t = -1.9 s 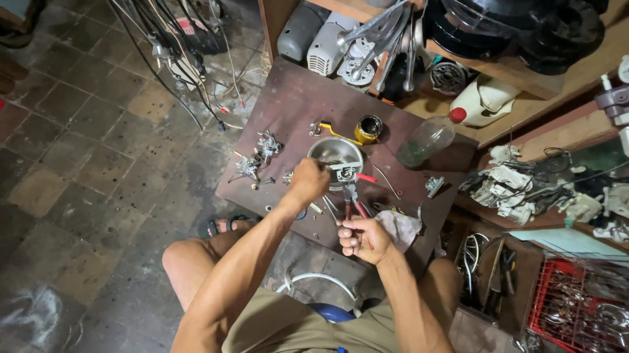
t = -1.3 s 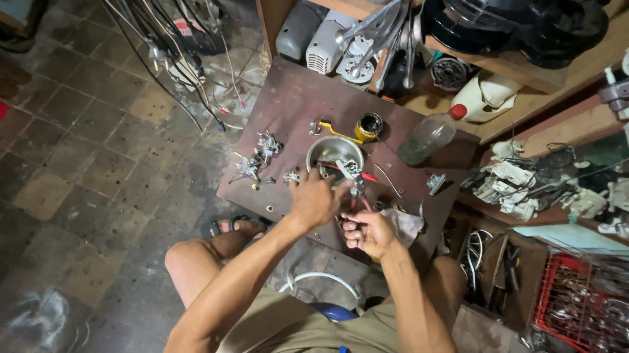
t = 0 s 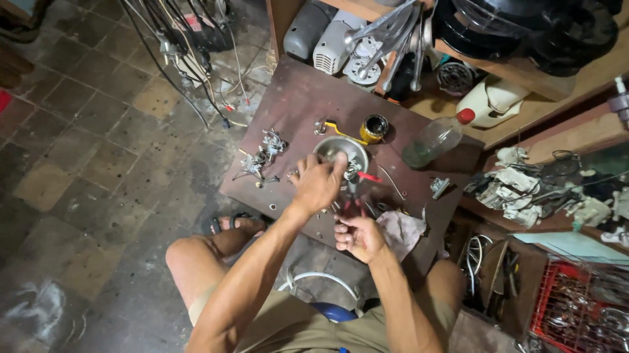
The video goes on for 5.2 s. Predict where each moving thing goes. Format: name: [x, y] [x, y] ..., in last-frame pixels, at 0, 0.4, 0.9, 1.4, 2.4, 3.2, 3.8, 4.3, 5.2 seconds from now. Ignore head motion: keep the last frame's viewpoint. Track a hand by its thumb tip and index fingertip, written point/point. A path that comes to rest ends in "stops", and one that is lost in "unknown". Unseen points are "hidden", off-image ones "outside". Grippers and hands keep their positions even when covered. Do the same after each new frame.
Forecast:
red-handled pliers: [353, 200] [351, 205] [343, 213] [356, 212] [396, 204] [394, 210] stops
left hand: [346, 157]/[341, 182] [336, 182]/[352, 165] [349, 176]/[360, 178] [359, 192]/[333, 175] [335, 185]/[336, 171] [339, 176]/[340, 163] [340, 177]/[345, 165] stops
right hand: [341, 219]/[337, 217] [340, 227]/[331, 224] [332, 233]/[327, 232] [340, 229]/[341, 229] [390, 216]/[403, 204] [344, 183]/[341, 177] [356, 182]/[353, 184] [349, 183]/[348, 187] [345, 187]/[339, 188]

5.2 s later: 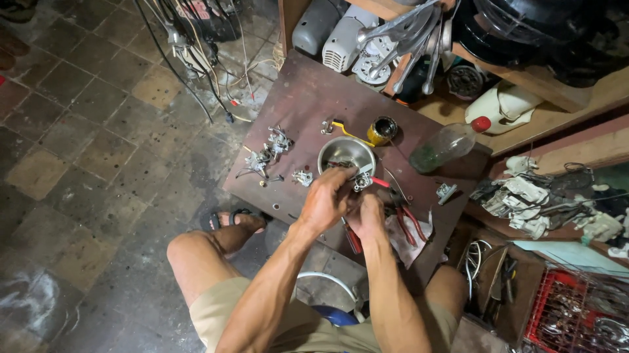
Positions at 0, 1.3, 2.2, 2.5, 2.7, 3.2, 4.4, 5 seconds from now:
small metal valve with flat bracket: [363, 179] [363, 188] [369, 196] [366, 196] [366, 199] [361, 195] [357, 195] [354, 191]
left hand: [351, 186]/[358, 175] [352, 190]/[358, 184] [354, 200]/[362, 195] [352, 199]/[356, 197] [353, 203]/[355, 203] [350, 196]/[352, 197] [348, 196]/[350, 195] [339, 197]/[345, 192]
right hand: [352, 190]/[346, 191] [361, 190]/[359, 197] [372, 197]/[366, 215] [362, 203]/[365, 206] [365, 199]/[366, 217] [360, 198]/[359, 207] [356, 204]/[361, 215] [356, 192]/[348, 198]

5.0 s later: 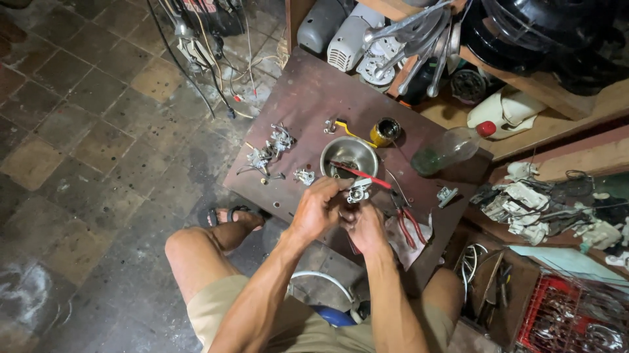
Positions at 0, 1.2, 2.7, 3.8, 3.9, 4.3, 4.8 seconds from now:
small metal valve with flat bracket: [358, 191] [356, 193] [354, 194] [353, 196] [353, 195] [350, 185] [357, 160]
left hand: [344, 196]/[350, 192] [340, 202]/[350, 192] [338, 206]/[341, 201] [343, 199]/[342, 201] [342, 200]/[347, 195] [338, 190]/[343, 178] [351, 163]/[360, 165]
right hand: [358, 192]/[350, 198] [357, 194]/[359, 211] [350, 197]/[356, 214] [352, 188]/[351, 202] [356, 187]/[344, 197] [366, 192]/[345, 205] [377, 227]/[369, 234]

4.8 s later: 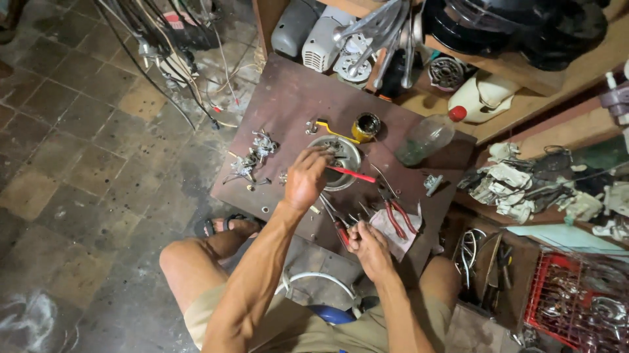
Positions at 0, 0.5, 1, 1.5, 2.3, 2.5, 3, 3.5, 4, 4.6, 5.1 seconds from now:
small metal valve with flat bracket: [331, 157] [331, 160] [334, 188] [334, 209] [315, 208] [297, 214] [279, 217] [316, 195] [333, 191] [324, 197] [331, 198]
flat metal scraper blade: hidden hidden hidden hidden hidden hidden hidden [390, 192] [393, 197] [355, 213] [340, 225]
left hand: [325, 160]/[334, 162] [325, 160]/[329, 160] [332, 200]/[315, 189] [337, 224]/[322, 204] [327, 222]/[314, 198] [298, 218]/[294, 201] [276, 222]/[272, 203] [309, 202]/[309, 179] [327, 200]/[325, 174] [318, 208]/[320, 181] [332, 212]/[322, 185]
right hand: [362, 221]/[355, 229] [362, 221]/[357, 228] [359, 214]/[362, 203] [347, 220]/[349, 205] [364, 212]/[361, 210] [374, 235]/[372, 227] [360, 221]/[361, 215] [386, 200]/[390, 194] [395, 208]/[380, 218] [363, 236]/[371, 226] [349, 232]/[344, 230]

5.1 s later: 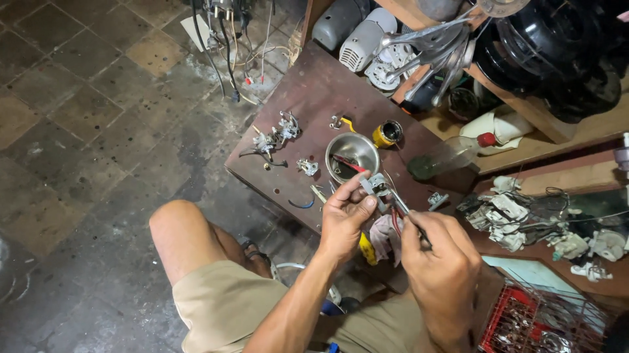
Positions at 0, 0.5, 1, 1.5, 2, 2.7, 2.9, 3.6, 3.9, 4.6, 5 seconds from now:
small metal valve with flat bracket: [375, 187] [372, 188] [372, 189] [374, 190] [376, 191] [373, 189] [373, 192] [371, 203] [371, 204] [367, 204] [374, 207]
flat metal scraper blade: [405, 210] [394, 208] [396, 207] [397, 203] [397, 206] [391, 200] [392, 203] [387, 208] [388, 203] [380, 208] [388, 211]
left hand: [375, 200]/[367, 174] [372, 200]/[364, 175] [370, 200]/[365, 176] [372, 201]/[369, 180] [374, 204]/[365, 183] [370, 202]/[363, 182] [371, 203]/[365, 182] [361, 195]/[369, 189] [366, 196]/[374, 192] [361, 192]/[370, 196] [369, 198]/[376, 197]
right hand: [412, 218]/[409, 215] [397, 216]/[395, 212] [401, 216]/[398, 211] [403, 211]/[400, 208] [404, 218]/[404, 214] [397, 209]/[397, 207] [396, 214]/[402, 211] [403, 222]/[407, 227] [400, 211]/[403, 217] [396, 219]/[393, 220] [407, 224]/[405, 226]

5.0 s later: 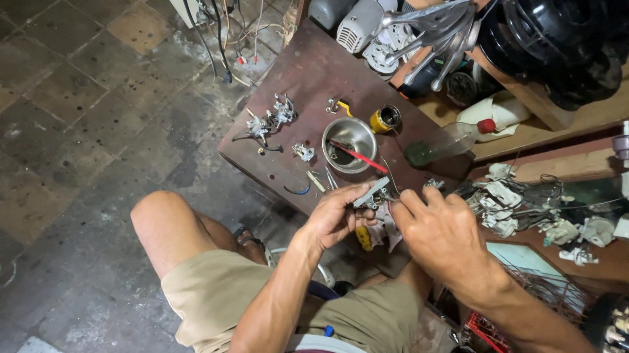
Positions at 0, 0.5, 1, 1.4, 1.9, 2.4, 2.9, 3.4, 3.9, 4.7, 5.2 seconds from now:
small metal valve with flat bracket: [374, 195] [376, 196] [372, 196] [370, 198] [371, 212] [367, 193] [370, 191] [373, 190] [376, 192] [373, 190] [371, 192]
left hand: [369, 186]/[376, 185] [370, 189]/[377, 188] [369, 184]/[370, 197] [369, 186]/[365, 197] [373, 199]/[368, 209] [358, 194]/[369, 173] [367, 200]/[365, 177] [368, 200]/[364, 177] [371, 203]/[367, 179] [368, 199]/[367, 176] [365, 197]/[368, 176]
right hand: [408, 213]/[406, 215] [403, 209]/[404, 216] [399, 207]/[399, 213] [394, 211]/[396, 217] [396, 218]/[393, 216] [420, 211]/[412, 197] [410, 211]/[402, 208] [396, 207]/[396, 207] [400, 214]/[397, 213] [403, 211]/[403, 214] [408, 215]/[402, 210]

